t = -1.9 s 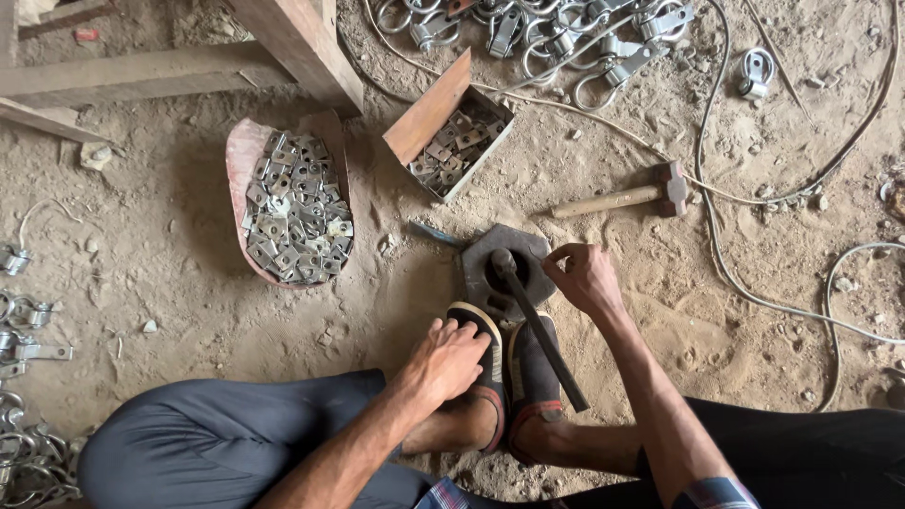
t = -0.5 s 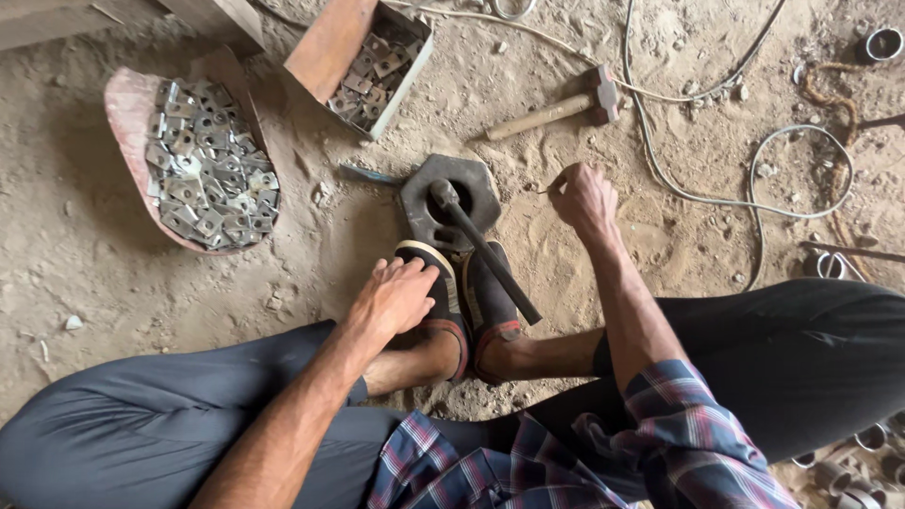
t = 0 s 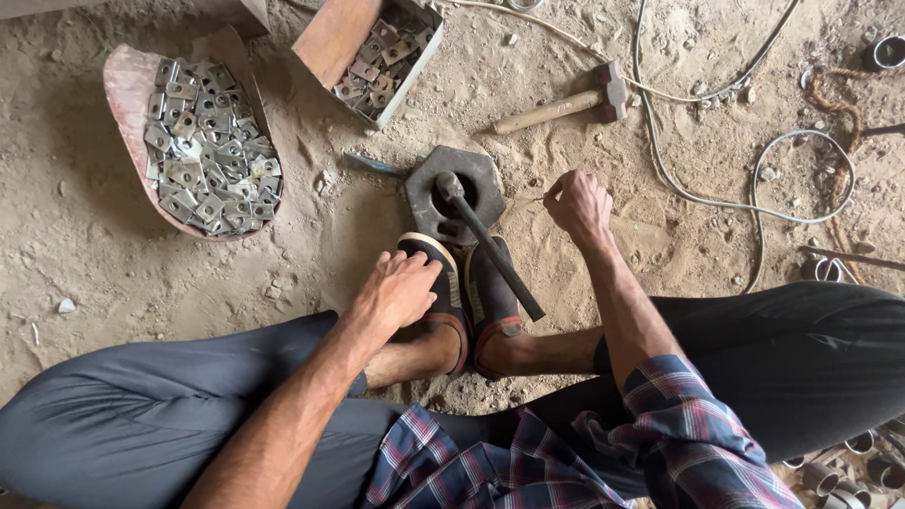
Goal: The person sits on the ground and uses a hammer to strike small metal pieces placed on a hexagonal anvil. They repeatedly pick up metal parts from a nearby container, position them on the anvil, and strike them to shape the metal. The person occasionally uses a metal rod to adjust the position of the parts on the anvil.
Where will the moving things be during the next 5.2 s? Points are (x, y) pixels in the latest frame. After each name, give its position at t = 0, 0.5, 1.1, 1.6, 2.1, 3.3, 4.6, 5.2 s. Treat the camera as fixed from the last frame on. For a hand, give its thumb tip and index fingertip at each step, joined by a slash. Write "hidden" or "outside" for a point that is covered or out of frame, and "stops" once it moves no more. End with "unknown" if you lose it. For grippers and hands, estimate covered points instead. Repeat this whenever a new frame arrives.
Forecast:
thin small stick: (529, 198) (527, 202) (529, 206) (529, 207) (527, 205) (516, 220) (547, 211) (548, 214)
right hand: (552, 194)/(556, 195) (544, 199)/(544, 196) (546, 199)/(554, 203) (550, 206)/(554, 207) (546, 199)/(546, 200) (528, 214)/(531, 214) (562, 209)/(564, 207) (563, 210)/(568, 209)

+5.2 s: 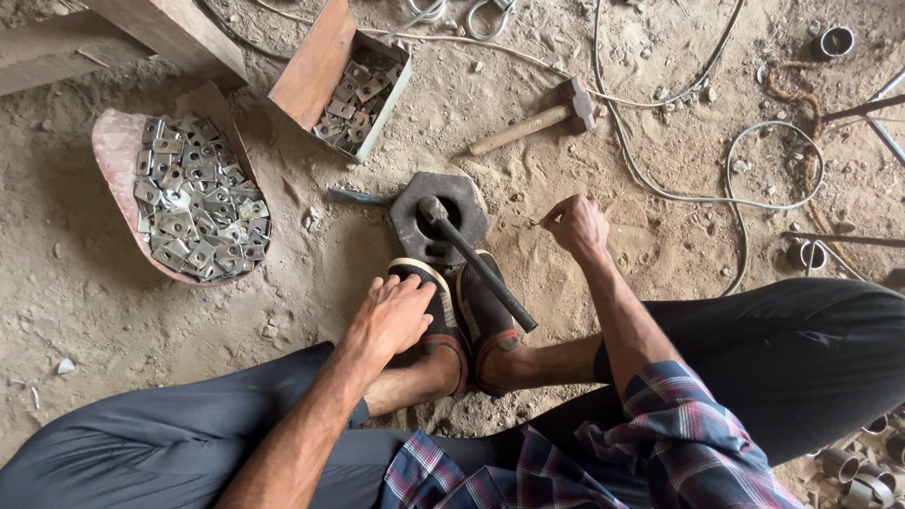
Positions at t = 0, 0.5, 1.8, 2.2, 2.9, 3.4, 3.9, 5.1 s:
thin small stick: (530, 225) (540, 193) (530, 224) (541, 239) (546, 214) (550, 194) (563, 199) (573, 250)
right hand: (545, 220)/(550, 218) (554, 190)/(558, 193) (543, 224)/(548, 226) (556, 240)/(561, 241) (571, 271)/(576, 269) (561, 202)/(564, 203) (584, 199)/(582, 207) (596, 253)/(597, 257)

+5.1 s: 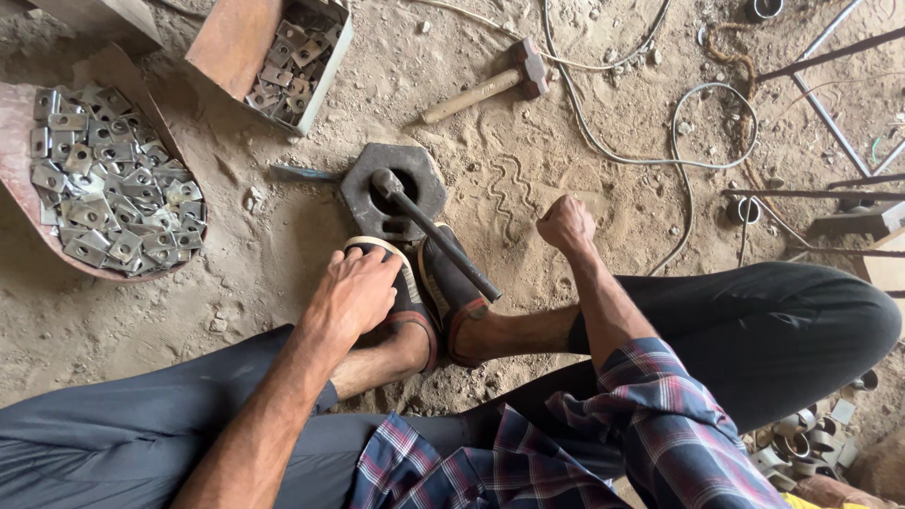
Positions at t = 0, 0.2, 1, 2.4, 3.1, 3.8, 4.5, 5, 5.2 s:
thin small stick: (530, 222) (527, 242) hidden (515, 144) (531, 152) (550, 187) (557, 198) (513, 230) (511, 224)
right hand: (551, 224)/(553, 227) (546, 240)/(553, 242) (545, 180)/(544, 179) (531, 143)/(526, 144) (543, 156)/(539, 158) (565, 184)/(562, 185) (570, 207)/(569, 202) (525, 233)/(522, 228) (526, 231)/(523, 225)

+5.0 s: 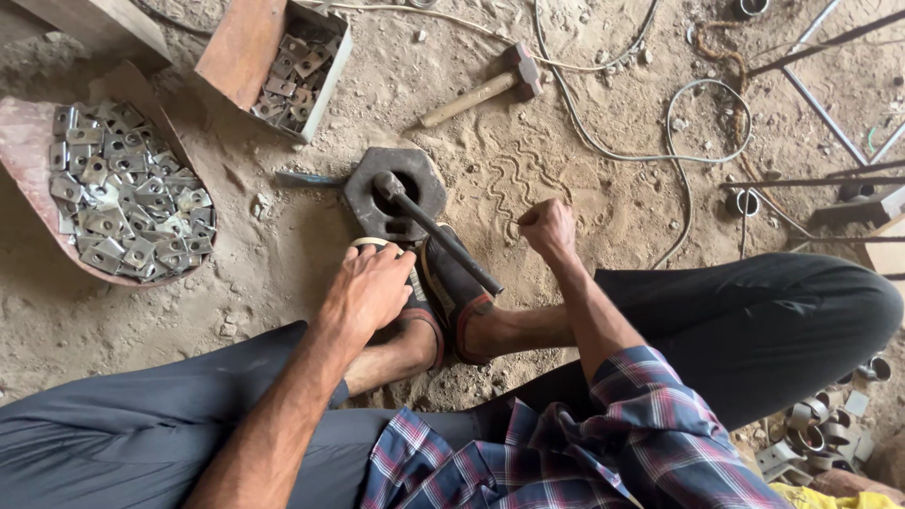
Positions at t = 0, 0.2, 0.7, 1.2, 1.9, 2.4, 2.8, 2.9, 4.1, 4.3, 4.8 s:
thin small stick: (513, 222) (511, 217) (512, 220) (512, 223) (507, 214) (484, 236) (541, 204) (550, 199) hidden hidden (545, 247)
right hand: (526, 225)/(522, 220) (526, 223)/(523, 217) (525, 223)/(523, 219) (526, 228)/(523, 224) (525, 217)/(519, 216) (501, 238)/(498, 236) (568, 208)/(564, 216) (565, 200)/(563, 199) (596, 223)/(595, 225) (589, 237)/(589, 234) (567, 246)/(570, 244)

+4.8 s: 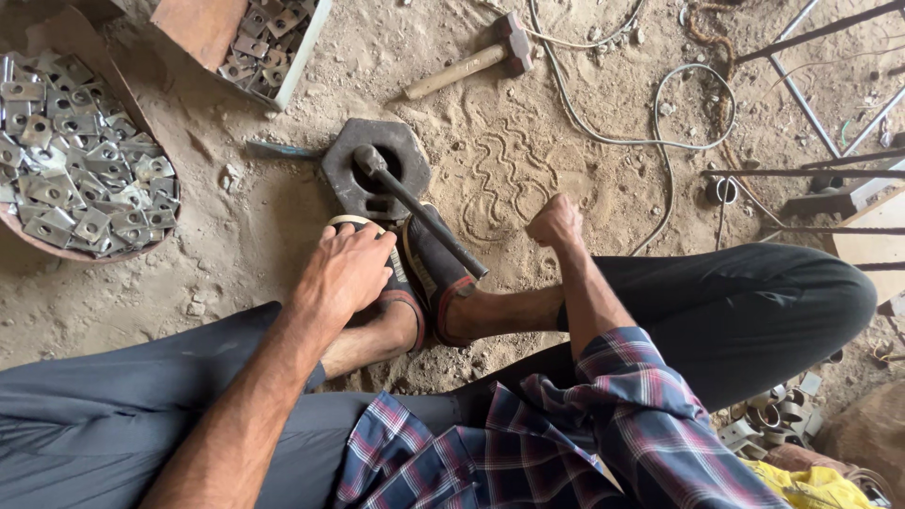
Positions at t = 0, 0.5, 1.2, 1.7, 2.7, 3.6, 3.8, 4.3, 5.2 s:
thin small stick: (520, 228) (530, 179) (549, 185) (538, 188) (517, 194) (506, 184) (494, 190) (484, 195) (478, 232)
right hand: (542, 227)/(545, 225) (551, 181)/(544, 181) (572, 178)/(564, 186) (569, 204)/(572, 204) (538, 196)/(531, 196) (524, 186)/(520, 184) (511, 190)/(506, 189) (500, 196)/(498, 192) (491, 231)/(487, 227)

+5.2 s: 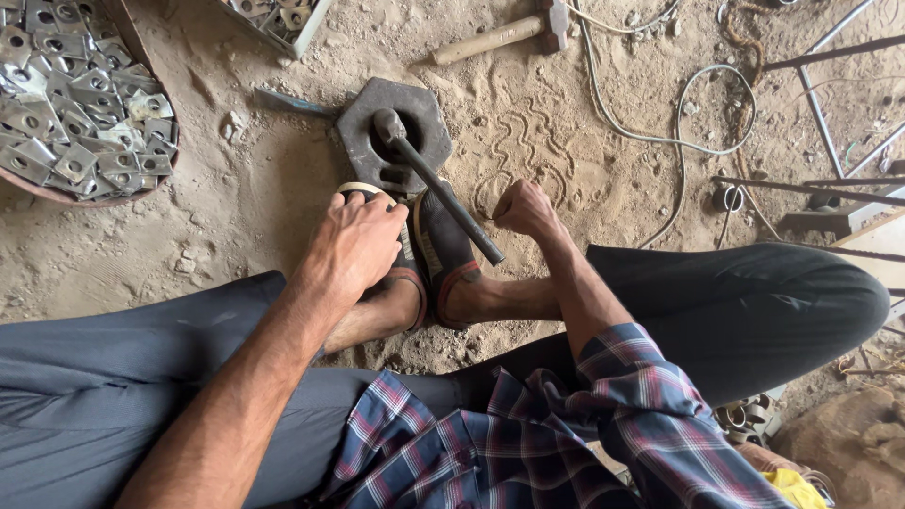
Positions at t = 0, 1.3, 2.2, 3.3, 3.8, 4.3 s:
thin small stick: (488, 218) hidden (511, 199) hidden (533, 167) (522, 137)
right hand: (501, 218)/(498, 214) (536, 204)/(532, 201) (528, 195)/(524, 195) (563, 197)/(559, 193) (553, 172)/(547, 168) (531, 143)/(528, 143)

